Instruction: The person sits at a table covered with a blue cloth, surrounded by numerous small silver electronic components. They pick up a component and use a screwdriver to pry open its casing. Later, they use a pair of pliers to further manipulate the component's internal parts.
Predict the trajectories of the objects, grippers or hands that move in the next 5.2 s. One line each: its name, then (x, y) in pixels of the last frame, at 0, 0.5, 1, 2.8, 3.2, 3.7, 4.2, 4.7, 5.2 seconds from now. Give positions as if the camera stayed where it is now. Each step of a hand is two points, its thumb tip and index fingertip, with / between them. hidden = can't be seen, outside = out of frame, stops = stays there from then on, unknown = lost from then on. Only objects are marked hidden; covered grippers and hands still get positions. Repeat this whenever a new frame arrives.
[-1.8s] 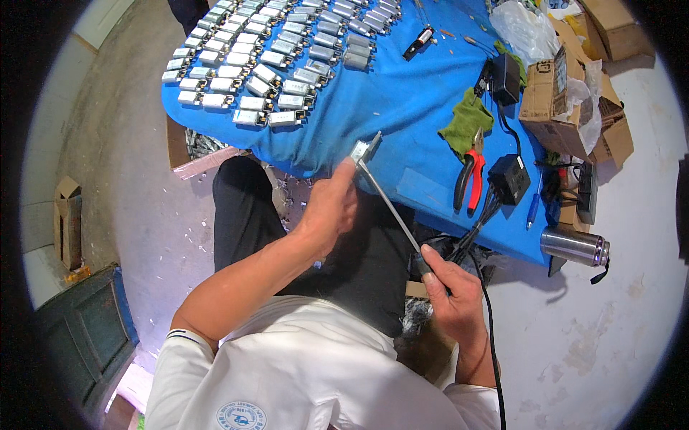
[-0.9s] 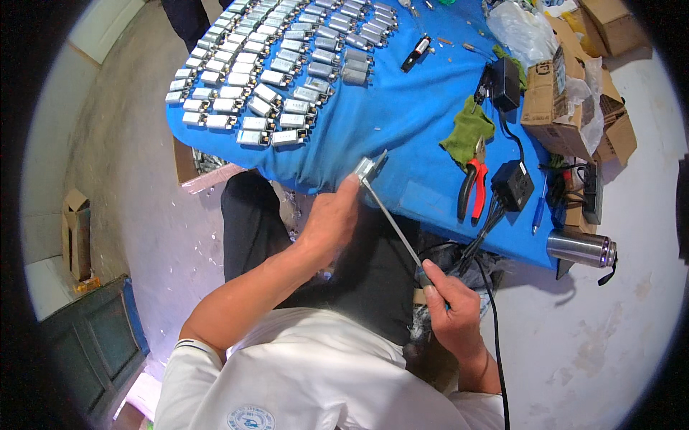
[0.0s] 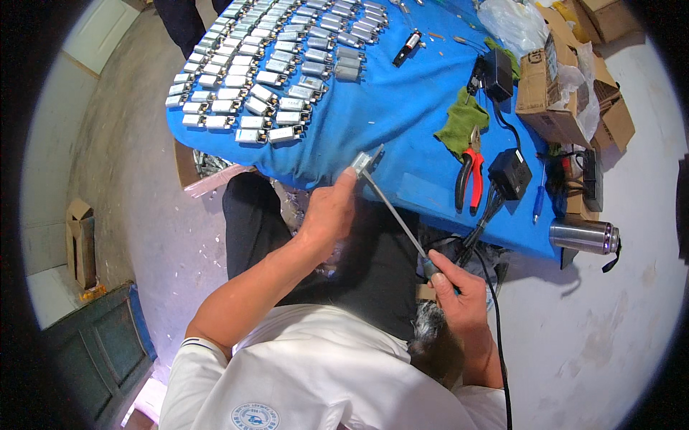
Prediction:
green-handled screwdriver: (416, 244) (418, 242) (423, 232) (413, 229) (413, 225) (405, 227) (429, 201) (393, 234) (457, 107)
small silver motor: (361, 162) (360, 162) (359, 160) (354, 157) (349, 154) (346, 153) (344, 152) (320, 144) (329, 189)
slim metal bracket: (372, 160) (372, 159) (369, 156) (360, 161) (355, 159) (351, 159) (351, 153) (329, 146) (337, 189)
left hand: (351, 169)/(334, 205) (349, 168)/(334, 205) (349, 168)/(334, 205) (341, 161)/(326, 200) (338, 161)/(325, 203) (335, 159)/(327, 201) (327, 162)/(316, 212) (312, 155)/(310, 199) (329, 204)/(319, 239)
right hand: (437, 278)/(433, 255) (435, 273)/(435, 249) (440, 268)/(438, 241) (429, 257)/(428, 233) (433, 251)/(425, 230) (431, 245)/(417, 230) (464, 229)/(456, 211) (412, 269)/(403, 251) (453, 135)/(473, 129)

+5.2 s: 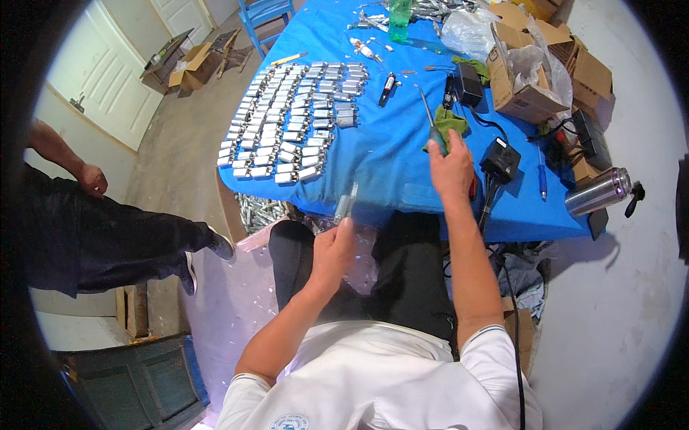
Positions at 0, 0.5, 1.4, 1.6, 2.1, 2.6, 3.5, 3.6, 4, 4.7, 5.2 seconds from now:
green-handled screwdriver: (432, 123) (400, 126) stops
small silver motor: (343, 206) (373, 236) (386, 290) (384, 296) (388, 300) (430, 306) (456, 331) (449, 325) (393, 331) (381, 324) (378, 322)
slim metal bracket: (350, 205) (371, 230) (379, 291) (378, 295) (379, 296) (385, 309) hidden hidden hidden hidden hidden
left hand: (345, 217)/(344, 247) (372, 261)/(363, 263) (387, 314)/(376, 319) (389, 319)/(380, 325) (391, 322)/(383, 334) (391, 333)/(376, 348) (396, 317)/(383, 339) (391, 314)/(380, 337) (391, 315)/(390, 332) (376, 305)/(384, 330) (373, 301)/(376, 332)
right hand: (431, 144)/(448, 134) (353, 248)/(375, 247) (379, 295)/(389, 299) (378, 300)/(386, 300) (378, 314)/(388, 305) (416, 308)/(407, 302) (463, 328)/(457, 327) (447, 329)/(444, 321) (391, 339)/(394, 317) (372, 338)/(378, 326) (379, 330)/(381, 316)

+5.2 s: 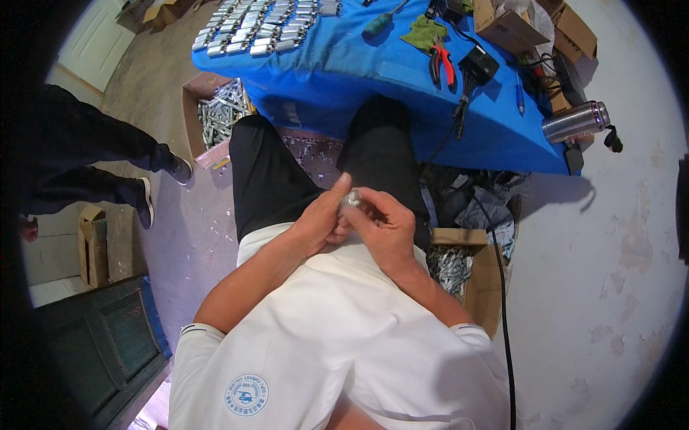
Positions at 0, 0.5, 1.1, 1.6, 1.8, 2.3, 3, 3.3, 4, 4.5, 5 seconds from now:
left hand: (345, 175)/(347, 215) (342, 174)/(338, 218) (346, 173)/(347, 215) (339, 170)/(339, 210) (338, 170)/(331, 211) (341, 171)/(343, 208) (349, 173)/(350, 205) (350, 174)/(350, 209) (351, 178)/(350, 209) (346, 175)/(348, 210) (347, 165)/(337, 204)
right hand: (350, 212)/(353, 194) (359, 200)/(355, 191) (364, 201)/(356, 194) (358, 200)/(355, 188) (354, 203)/(354, 188) (355, 202)/(353, 193) (365, 198)/(360, 192) (367, 200)/(360, 192) (366, 205)/(362, 196) (367, 206)/(364, 198) (361, 196)/(361, 183)

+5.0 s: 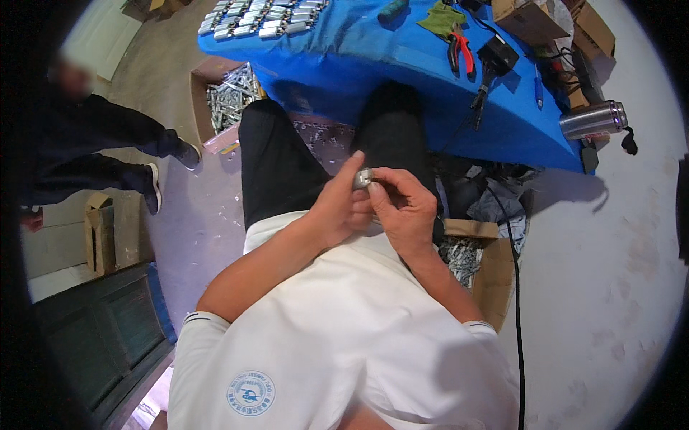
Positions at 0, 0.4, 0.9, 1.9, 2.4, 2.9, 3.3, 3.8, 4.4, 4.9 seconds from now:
small silver motor: (363, 178) (364, 173) (366, 159) (383, 149) (376, 152) (367, 109) (367, 113) (372, 116) (375, 127) (368, 121)
left hand: (360, 153)/(349, 194) (363, 150)/(352, 191) (367, 138)/(363, 172) (383, 132)/(375, 163) (380, 136)/(370, 165) (361, 89)/(357, 122) (361, 97)/(356, 128) (361, 97)/(366, 134) (366, 109)/(368, 139) (366, 105)/(356, 135)
right hand: (375, 186)/(375, 173) (372, 180)/(370, 163) (372, 163)/(372, 150) (390, 146)/(390, 134) (382, 147)/(380, 136) (381, 106)/(374, 100) (379, 113)/(375, 104) (380, 115)/(376, 113) (384, 129)/(380, 124) (462, 76)/(470, 60)

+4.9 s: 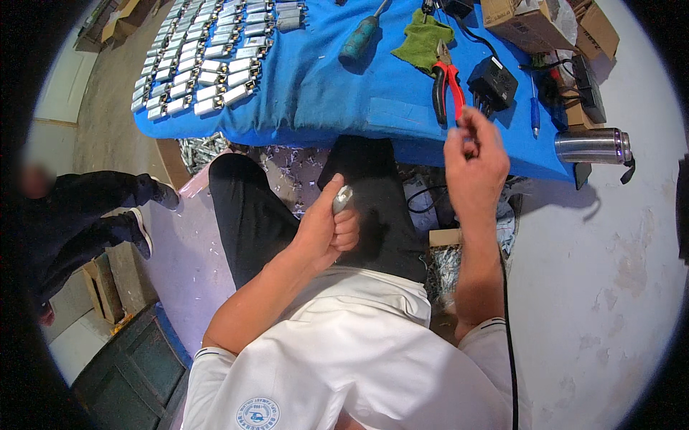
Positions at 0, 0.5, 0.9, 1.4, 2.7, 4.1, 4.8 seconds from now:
red and black pliers: (447, 82) (446, 76) (468, 92) (408, 241) (377, 277) (379, 290) (383, 292)
small silver motor: (342, 199) (331, 195) (327, 193) (328, 204) (344, 257) (338, 272) (334, 271)
left hand: (338, 177)/(331, 220) (329, 171)/(322, 219) (324, 169)/(318, 217) (325, 180)/(320, 226) (330, 239)/(338, 272) (327, 255)/(330, 291) (333, 255)/(324, 292)
right hand: (452, 134)/(463, 110) (426, 93)/(457, 81) (474, 105)/(457, 92) (402, 283)/(383, 236) (385, 307)/(378, 271) (385, 307)/(386, 287) (397, 319)/(390, 279)

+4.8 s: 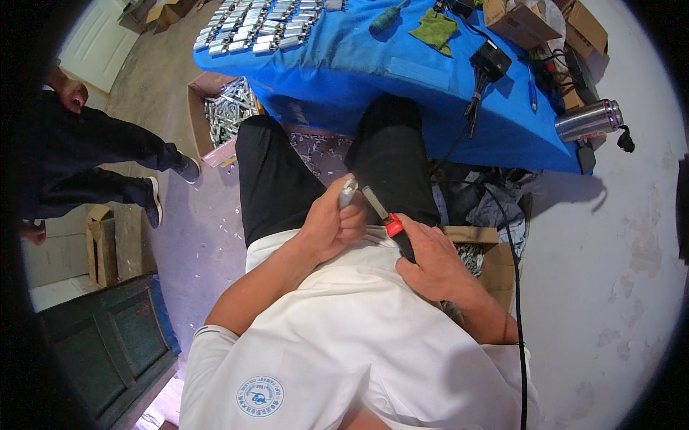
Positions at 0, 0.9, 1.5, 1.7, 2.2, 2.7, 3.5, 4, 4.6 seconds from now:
red and black pliers: (394, 226) (388, 218) (385, 224) (385, 224) (391, 227) (388, 225) (392, 211) (398, 208) (400, 205)
left hand: (349, 175)/(334, 215) (341, 170)/(345, 208) (338, 173)/(346, 208) (340, 173)/(346, 208) (349, 176)/(337, 213) (344, 170)/(343, 209) stops
right hand: (407, 259)/(402, 214) (403, 252)/(398, 218) (395, 256)/(397, 220) (395, 255)/(397, 220) (402, 259)/(399, 214) (398, 260)/(399, 213) (405, 245)/(409, 203) (417, 229)/(414, 204) (420, 232)/(415, 194)

